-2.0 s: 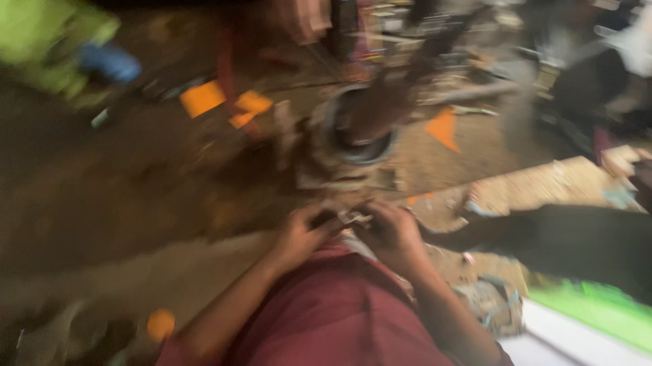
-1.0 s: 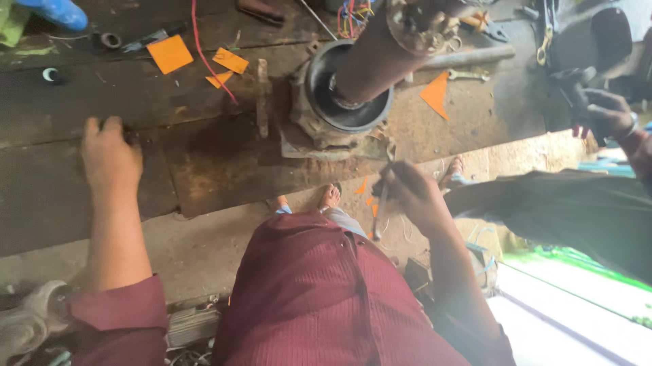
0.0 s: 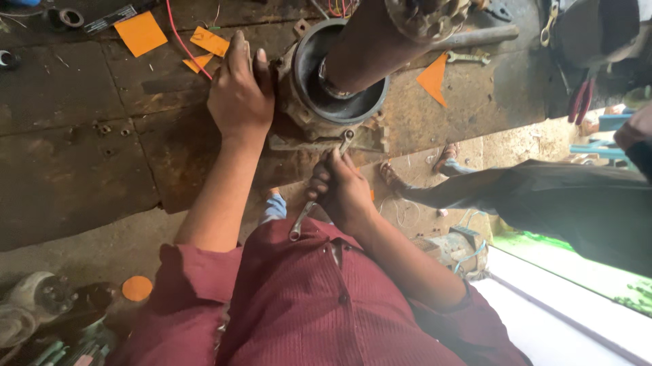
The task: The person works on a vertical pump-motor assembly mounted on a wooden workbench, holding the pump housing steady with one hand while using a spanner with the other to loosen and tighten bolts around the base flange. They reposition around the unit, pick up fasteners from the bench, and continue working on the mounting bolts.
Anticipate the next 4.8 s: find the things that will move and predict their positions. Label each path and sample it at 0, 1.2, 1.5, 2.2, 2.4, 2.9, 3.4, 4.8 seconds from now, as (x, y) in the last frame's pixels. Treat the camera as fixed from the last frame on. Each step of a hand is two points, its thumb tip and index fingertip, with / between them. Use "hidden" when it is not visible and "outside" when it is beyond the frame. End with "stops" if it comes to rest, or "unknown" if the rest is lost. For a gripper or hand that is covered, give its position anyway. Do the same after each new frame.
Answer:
metal ring spanner: (321, 185) (364, 172) (377, 164) (359, 159) (385, 112) (335, 173) (306, 164) (302, 167)
left hand: (260, 50)/(236, 26) (268, 50)/(243, 19) (289, 105)/(258, 84) (311, 145)/(331, 131) (320, 145)/(333, 133) (326, 144)/(342, 130) (287, 107)/(264, 57) (317, 132)/(341, 120)
right hand: (335, 148)/(328, 159) (358, 155)/(350, 163) (377, 149)/(366, 150) (352, 140)/(343, 147) (382, 115)/(386, 114) (351, 150)/(340, 149) (331, 144)/(322, 142) (321, 143)/(314, 138)

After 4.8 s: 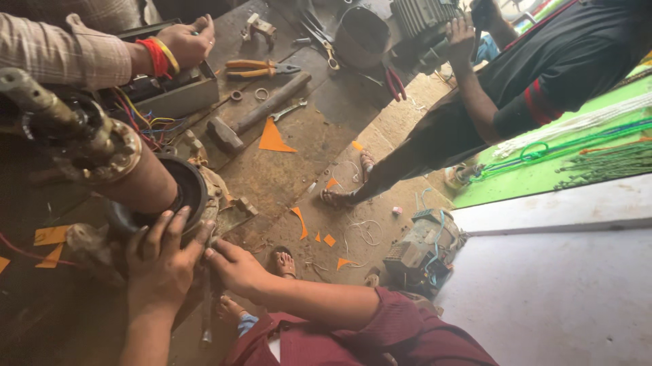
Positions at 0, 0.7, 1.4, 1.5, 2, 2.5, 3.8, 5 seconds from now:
metal ring spanner: (209, 283) (253, 205) (219, 285) (207, 291) (250, 202) (220, 279) (210, 292) (253, 268)
right hand: (210, 251)/(205, 249) (233, 215)/(239, 211) (215, 253)/(213, 255) (209, 255)/(205, 251) (233, 206)/(238, 202) (216, 254)/(207, 254) (212, 255)/(204, 254) (214, 246)/(223, 256)

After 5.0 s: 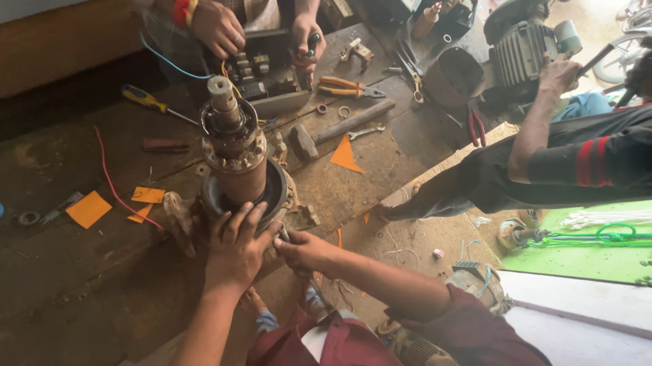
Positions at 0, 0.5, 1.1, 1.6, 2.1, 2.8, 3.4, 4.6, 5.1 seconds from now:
metal ring spanner: (304, 269) (304, 262) (320, 232) (288, 267) (328, 216) (301, 268) (295, 270) (263, 276) (259, 279)
right hand: (276, 239)/(279, 250) (293, 244)/(285, 250) (306, 229)/(309, 233) (283, 238)/(277, 240) (310, 218)/(316, 220) (287, 238)/(281, 238) (287, 245)/(279, 251) (271, 247)/(263, 241) (274, 245)/(271, 237)

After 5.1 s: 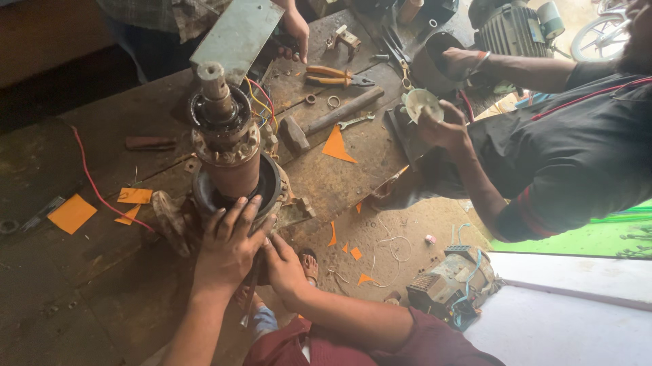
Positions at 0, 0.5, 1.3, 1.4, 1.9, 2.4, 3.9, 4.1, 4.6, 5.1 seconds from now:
metal ring spanner: (256, 277) (309, 236) (262, 275) (286, 267) (316, 235) (260, 270) (314, 201) (307, 248) (270, 264) (306, 176)
left hand: (254, 236)/(271, 216) (257, 235)/(270, 216) (262, 238)/(270, 222) (261, 238)/(272, 220) (261, 235)/(272, 221) (259, 235)/(270, 217) (260, 232)/(270, 216) (262, 232)/(271, 218) (264, 235)/(274, 215) (267, 224)/(264, 213)
right hand: (269, 241)/(266, 233) (280, 225)/(279, 222) (270, 243)/(261, 240) (275, 234)/(268, 232) (297, 233)/(299, 237) (270, 236)/(262, 227) (296, 206)/(302, 204) (287, 231)/(292, 239) (276, 236)/(267, 233) (298, 196)/(298, 190)

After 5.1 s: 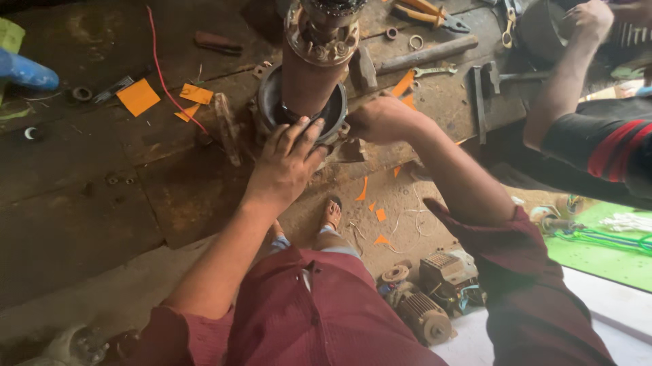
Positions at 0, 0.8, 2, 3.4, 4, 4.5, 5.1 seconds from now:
metal ring spanner: (369, 120) (320, 195) (342, 186) (290, 201) (366, 157) (355, 183) (362, 153)
left hand: (320, 158)/(320, 145) (311, 160)/(323, 145) (305, 158)/(323, 144) (303, 167)/(317, 149) (312, 161)/(321, 152) stops
right hand: (355, 139)/(356, 132) (325, 161)/(313, 162) (332, 166)/(330, 169) (307, 178)/(302, 168) (343, 155)/(340, 156) (340, 166)/(345, 169) (341, 155)/(334, 146)

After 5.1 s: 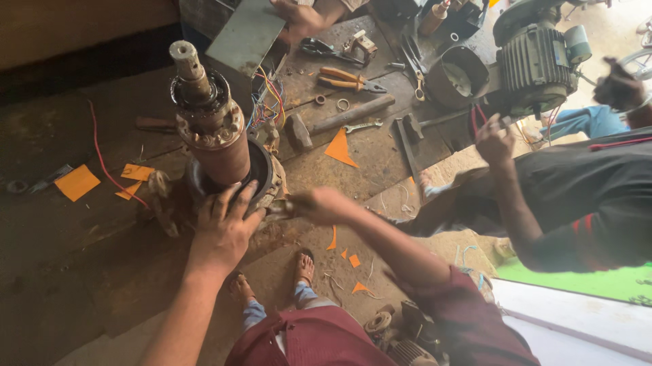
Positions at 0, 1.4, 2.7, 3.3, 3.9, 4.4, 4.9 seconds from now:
metal ring spanner: (308, 207) (309, 169) (353, 243) (350, 247) (355, 247) stops
left hand: (252, 221)/(260, 210) (259, 216)/(271, 198) (266, 207)/(271, 186) (257, 210)/(258, 194) (260, 210)/(269, 193) (266, 211)/(272, 196) (264, 201)/(280, 180)
right hand: (287, 213)/(281, 204) (294, 178)/(295, 176) (347, 238)/(348, 246) (343, 242)/(344, 248) (348, 243)/(349, 251) stops

